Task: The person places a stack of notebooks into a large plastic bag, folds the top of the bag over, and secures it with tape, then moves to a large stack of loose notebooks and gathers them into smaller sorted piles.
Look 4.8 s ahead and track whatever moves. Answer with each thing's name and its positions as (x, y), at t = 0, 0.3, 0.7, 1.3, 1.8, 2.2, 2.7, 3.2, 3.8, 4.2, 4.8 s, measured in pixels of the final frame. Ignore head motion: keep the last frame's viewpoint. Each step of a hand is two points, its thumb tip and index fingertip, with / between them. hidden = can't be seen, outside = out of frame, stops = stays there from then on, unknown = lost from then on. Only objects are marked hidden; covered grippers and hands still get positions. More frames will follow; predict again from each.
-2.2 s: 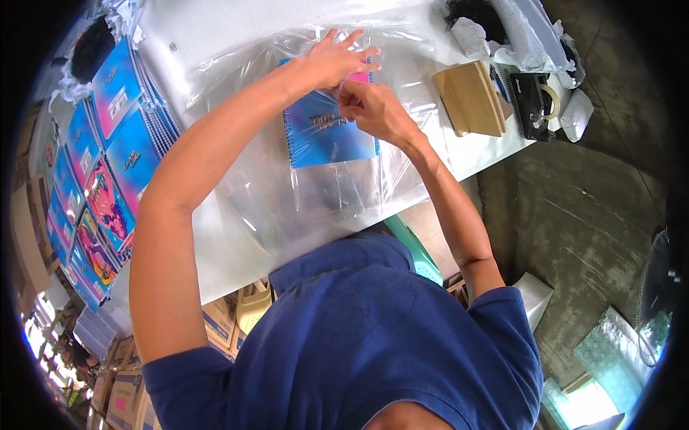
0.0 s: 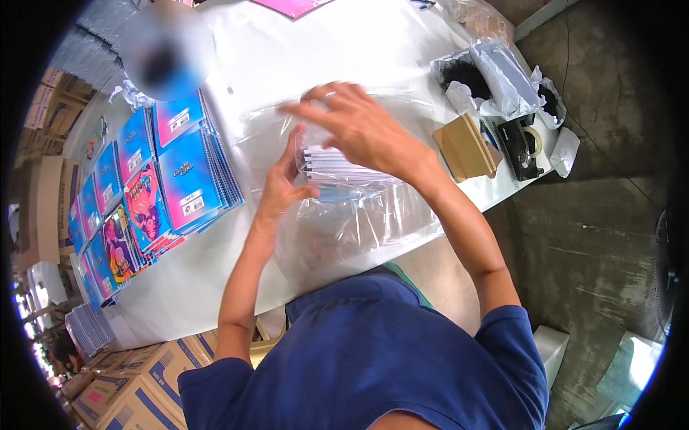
left hand: (319, 195)/(297, 131) (328, 196)/(308, 146) (321, 196)/(305, 161) (313, 200)/(317, 158) (330, 193)/(341, 158) (337, 191)/(340, 156) (337, 193)/(332, 153) (334, 183)/(337, 158) (340, 161)/(333, 125) (337, 161)/(345, 157) (320, 194)/(352, 155)
right hand: (326, 140)/(312, 125) (306, 153)/(291, 154) (341, 191)/(334, 156) (335, 126)/(322, 117) (397, 206)/(384, 178) (412, 190)/(424, 157) (382, 208)/(385, 161) (376, 184)/(383, 173) (373, 163)/(383, 151) (373, 161)/(368, 150) (380, 169)/(361, 162)

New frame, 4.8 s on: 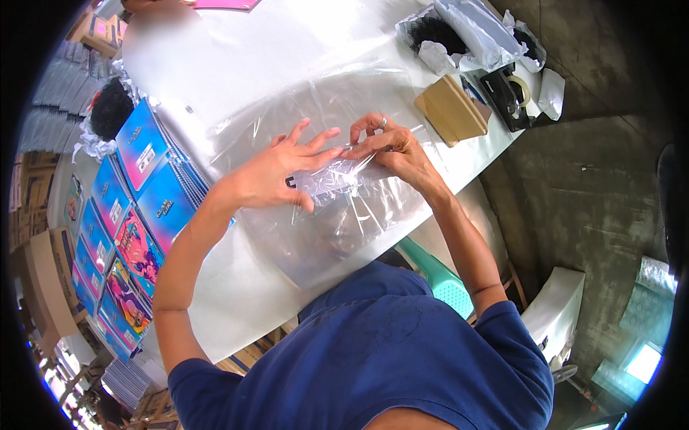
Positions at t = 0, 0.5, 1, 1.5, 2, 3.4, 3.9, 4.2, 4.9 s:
left hand: (311, 200)/(336, 150) (319, 184)/(322, 119) (325, 166)/(322, 142) (319, 165)/(326, 159) (313, 195)/(333, 157) (306, 202)/(320, 140) (284, 212)/(302, 146) (302, 197)/(324, 134) (333, 182)/(325, 123)
right hand: (369, 159)/(348, 158) (374, 179)/(384, 118) (341, 160)/(351, 140) (364, 159)/(356, 146) (372, 166)/(349, 157) (516, 124)/(513, 122) (532, 127)/(530, 127) (520, 134)/(522, 138) (328, 208)/(348, 212)

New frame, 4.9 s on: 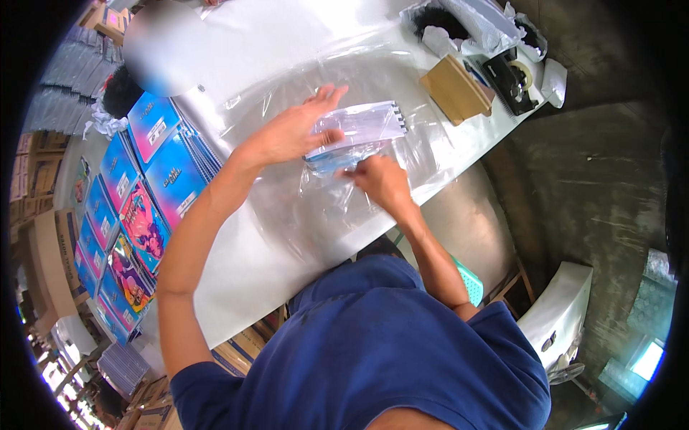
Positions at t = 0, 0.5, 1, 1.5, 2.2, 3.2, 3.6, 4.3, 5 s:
stack of spiral notebooks in clear plastic: (355, 131) (367, 115) (365, 128) (361, 133) (350, 132) (364, 129) stops
left hand: (342, 136)/(335, 88) (220, 169)/(191, 147) (354, 148)/(312, 86) (327, 175)/(278, 132) (331, 162)/(310, 142) (345, 162)/(342, 127) (339, 160)/(338, 127) (315, 129)/(283, 70) (347, 141)/(348, 114)
right hand: (336, 172)/(356, 180) (333, 150)/(308, 140) (387, 150)/(383, 106) (399, 103)/(365, 70) (360, 156)/(364, 141) (406, 162)/(395, 123) (401, 159)/(393, 128) (394, 144)/(392, 127) (381, 129)/(384, 121)

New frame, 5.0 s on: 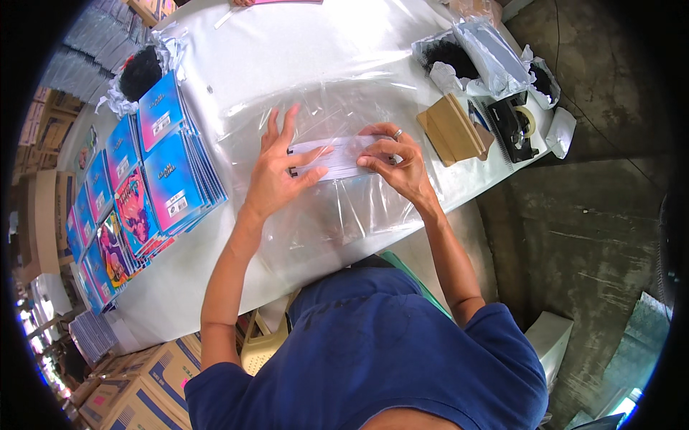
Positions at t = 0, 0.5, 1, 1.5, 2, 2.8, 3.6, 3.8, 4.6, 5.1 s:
stack of spiral notebooks in clear plastic: (339, 158) (340, 158) (340, 151) (340, 155) (340, 154) (351, 154) (410, 150) (408, 153) (356, 155) (349, 197)
left hand: (323, 171)/(327, 145) (304, 184)/(298, 150) (320, 154)/(311, 111) (320, 156)/(332, 147) (312, 182)/(344, 147) (338, 179)/(355, 124) (292, 180)/(318, 121) (287, 183)/(314, 123) (337, 176)/(332, 116) (294, 216)/(325, 220)
right hand: (359, 163)/(363, 155) (357, 164)/(360, 157) (356, 152)/(367, 145) (358, 153)/(351, 141) (386, 166)/(383, 150) (343, 174)/(338, 181) (529, 144)/(523, 145) (540, 151)/(532, 149) (338, 175)/(340, 187) (392, 201)/(378, 198)

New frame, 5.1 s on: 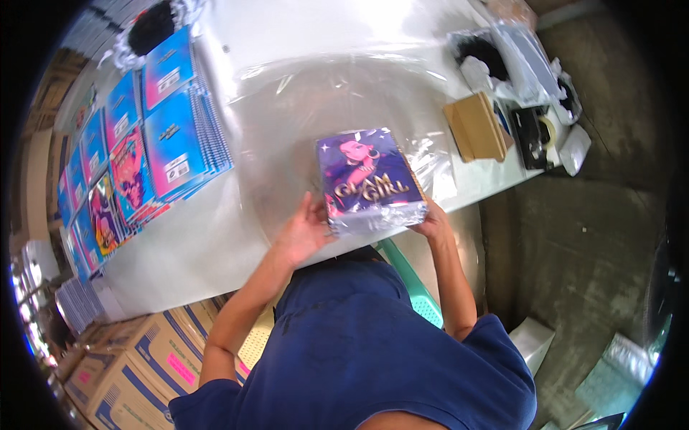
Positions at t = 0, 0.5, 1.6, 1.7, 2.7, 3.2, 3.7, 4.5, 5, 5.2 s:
stack of spiral notebooks in clear plastic: (369, 180) (330, 182) (58, 317) stops
blue and pink spiral notebook: hidden hidden (85, 244) (85, 244) (134, 295) (150, 276) (150, 276) hidden hidden hidden
blue and pink spiral notebook: hidden (76, 256) (76, 256) (76, 256) (76, 256) (86, 252) (69, 280) (112, 306) (92, 310) (92, 310)
rainbow Glam Girl notebook: (104, 217) (104, 217) (104, 217) (104, 217) (104, 217) (105, 222) (74, 267) (149, 273) hidden hidden
pink and blue illustrated Glam Girl notebook: (130, 172) (130, 172) (130, 172) (130, 172) (130, 172) (130, 172) (130, 172) (108, 214) (124, 283) (124, 283)
blue and pink spiral notebook: (173, 142) (173, 142) (173, 142) (173, 142) (173, 142) (173, 142) (173, 142) (173, 142) (173, 142) (193, 127)
left hand: (305, 193)/(336, 199) (312, 236)/(307, 203) (155, 339)/(145, 328) (156, 339)/(146, 327) (103, 289)/(91, 282) (105, 223)/(92, 225) (90, 271)/(80, 260) (155, 284)/(148, 273) (164, 283)/(143, 271) (148, 248)/(121, 234)
right hand: (408, 188)/(394, 184) (377, 200)/(365, 165) (59, 319)/(62, 304) (61, 319)/(64, 304) (157, 289)/(152, 287) (120, 216)/(108, 223) (90, 235)/(81, 225) (134, 214)/(119, 217) (179, 206)/(170, 190) (218, 123)/(226, 108)

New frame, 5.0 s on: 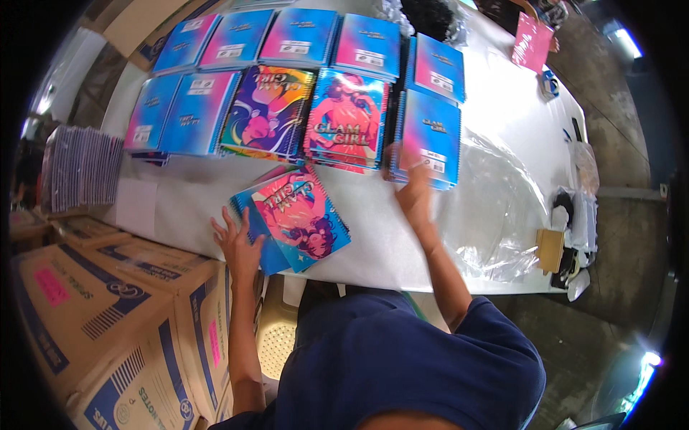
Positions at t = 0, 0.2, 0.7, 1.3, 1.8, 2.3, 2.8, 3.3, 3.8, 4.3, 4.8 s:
blue and pink spiral notebook: (431, 134) (441, 137) (406, 155) (280, 222) hidden hidden hidden hidden hidden hidden hidden
blue and pink spiral notebook: (439, 68) (439, 68) (440, 71) (340, 167) (285, 220) (285, 220) hidden hidden hidden hidden hidden
blue and pink spiral notebook: (368, 45) (368, 45) (368, 45) (368, 45) (373, 46) (406, 37) (399, 114) (285, 218) stops
blue and pink spiral notebook: (300, 38) (300, 38) (300, 38) (300, 38) (300, 38) (303, 40) (281, 235) hidden hidden hidden hidden
blue and pink spiral notebook: (237, 39) (237, 39) (237, 39) (237, 39) (237, 39) (237, 39) (237, 39) (237, 39) (241, 37) (250, 11) (278, 52)
left hand: (261, 233)/(249, 203) (323, 193)/(315, 152) (360, 188)/(357, 168) (257, 227)/(241, 213) (330, 79)/(309, 47) (329, 52)/(333, 27) (255, 238)/(267, 221) (217, 155)/(202, 130) (219, 42)/(202, 38) (198, 47)/(172, 36) (166, 52)/(153, 46)
right hand: (386, 183)/(393, 164) (458, 153)/(470, 151) (456, 72)/(473, 75) (375, 158)/(380, 149) (389, 60)/(404, 55) (425, 44)/(433, 45) (422, 129)/(416, 104) (312, 135)/(310, 126) (253, 45)/(272, 39) (288, 14)/(293, 14) (325, 55)/(327, 47)

